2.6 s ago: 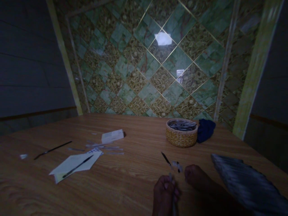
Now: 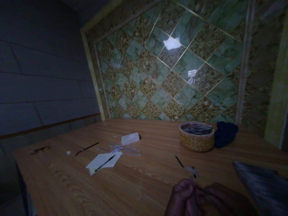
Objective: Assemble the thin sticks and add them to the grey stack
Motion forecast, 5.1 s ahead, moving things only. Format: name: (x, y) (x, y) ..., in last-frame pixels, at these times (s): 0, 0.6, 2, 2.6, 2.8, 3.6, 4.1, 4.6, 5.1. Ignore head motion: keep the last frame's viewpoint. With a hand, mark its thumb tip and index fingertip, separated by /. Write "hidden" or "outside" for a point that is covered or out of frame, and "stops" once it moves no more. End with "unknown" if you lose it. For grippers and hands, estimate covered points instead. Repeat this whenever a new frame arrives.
translucent grey pen barrel: (194, 197) (200, 194) (199, 194) (202, 199) (201, 198) (203, 196) (203, 196) (207, 202) (208, 208)
thin black pen refill: (208, 194) (217, 180) hidden hidden hidden hidden hidden hidden hidden
left hand: (193, 187)/(195, 186) (204, 196)/(203, 194) (203, 194)/(203, 195) (206, 198)/(207, 201) (204, 197)/(205, 199) (204, 196)/(206, 201) (206, 197)/(209, 205) (212, 204)/(214, 214) (215, 211)/outside
right hand: (208, 200)/(203, 198) (228, 167)/(226, 173) (214, 195)/(206, 191) (210, 182)/(208, 180) (209, 181)/(207, 181) (206, 185)/(203, 186) (205, 189)/(204, 191) (210, 202)/(211, 200) (212, 205)/(215, 208)

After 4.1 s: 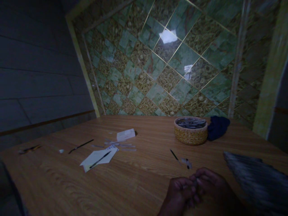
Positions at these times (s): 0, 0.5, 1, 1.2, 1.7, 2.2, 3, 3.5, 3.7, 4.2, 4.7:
translucent grey pen barrel: (194, 186) (198, 191) (199, 196) (200, 199) (199, 195) (199, 193) (199, 194) (199, 191) (198, 191) (197, 190) (191, 177)
left hand: (197, 187)/(200, 193) (203, 192)/(204, 201) (205, 198)/(204, 207) (207, 200)/(204, 209) (203, 197)/(204, 206) (204, 197)/(203, 206) (206, 197)/(203, 206) (205, 197)/(203, 205) (201, 196)/(200, 193) (199, 194)/(201, 196) (171, 161)/(177, 170)
right hand: (197, 179)/(196, 181) (201, 190)/(202, 189) (202, 194)/(205, 196) (203, 195)/(209, 199) (204, 193)/(206, 194) (200, 187)/(206, 195) (201, 191)/(207, 196) (199, 190)/(210, 198) (199, 187)/(210, 198) (197, 182)/(207, 195) (202, 167)/(209, 182)

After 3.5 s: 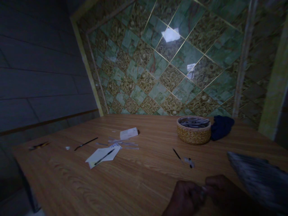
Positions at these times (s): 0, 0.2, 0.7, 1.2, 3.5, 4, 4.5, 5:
translucent grey pen barrel: (201, 190) (200, 189) (200, 188) (193, 176) (212, 171) (206, 175) (204, 178) (197, 184)
left hand: (207, 195)/(205, 203) (204, 195)/(203, 192) (201, 192)/(203, 194) (173, 159)/(179, 168) unknown
right hand: (202, 188)/(213, 196) (201, 185)/(213, 196) (200, 180)/(209, 194) (205, 166)/(212, 181) (209, 163)/(209, 171) (207, 166)/(207, 176) (202, 170)/(205, 178) (195, 184)/(197, 190)

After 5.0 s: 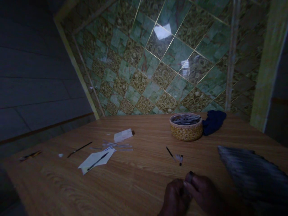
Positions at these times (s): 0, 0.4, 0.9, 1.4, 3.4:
translucent grey pen barrel: (187, 182) (186, 182) (185, 181) (188, 174) hidden
left hand: (194, 194)/(193, 196) (192, 193)/(191, 195) (192, 193)/(192, 194) (190, 190)/(187, 192) (192, 185)/(185, 193)
right hand: (185, 182)/(187, 188) (185, 180)/(185, 187) (185, 181)/(184, 185) (184, 173)/(187, 179) (278, 192)/(262, 190)

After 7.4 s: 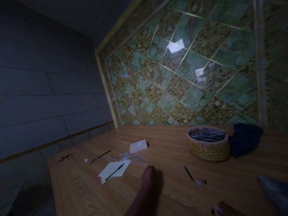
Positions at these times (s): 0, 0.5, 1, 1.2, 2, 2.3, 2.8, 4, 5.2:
translucent grey pen barrel: hidden hidden (161, 180) (173, 191) outside outside outside outside (183, 202)
small clear pen tip: hidden hidden (222, 209) (221, 207) (217, 193) (213, 195) (212, 199) outside hidden
left hand: (156, 172)/(156, 174) (148, 166)/(147, 167) (159, 174)/(159, 174) (169, 181)/(168, 181) outside/(207, 215) outside (212, 215)/outside outside (184, 193)/(182, 193)

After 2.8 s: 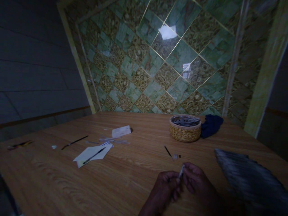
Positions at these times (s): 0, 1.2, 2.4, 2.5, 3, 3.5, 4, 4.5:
translucent grey pen barrel: (178, 181) (183, 191) (161, 174) (160, 173) (156, 170) (157, 170) (156, 167) (155, 166)
small clear pen tip: (183, 167) (189, 188) hidden hidden hidden hidden hidden hidden
thin black pen refill: hidden hidden hidden hidden (166, 150) (168, 159) (172, 172) (175, 185)
left hand: (182, 178)/(184, 184) (185, 192)/(183, 191) (162, 167)/(160, 168) (161, 165)/(159, 167) (155, 163)/(155, 168) (156, 162)/(155, 169) (154, 162)/(154, 166) (152, 162)/(152, 165)
right hand: (183, 168)/(184, 172) (187, 187)/(191, 195) (185, 173)/(185, 178) (183, 170)/(183, 175) (169, 157)/(167, 157) unknown

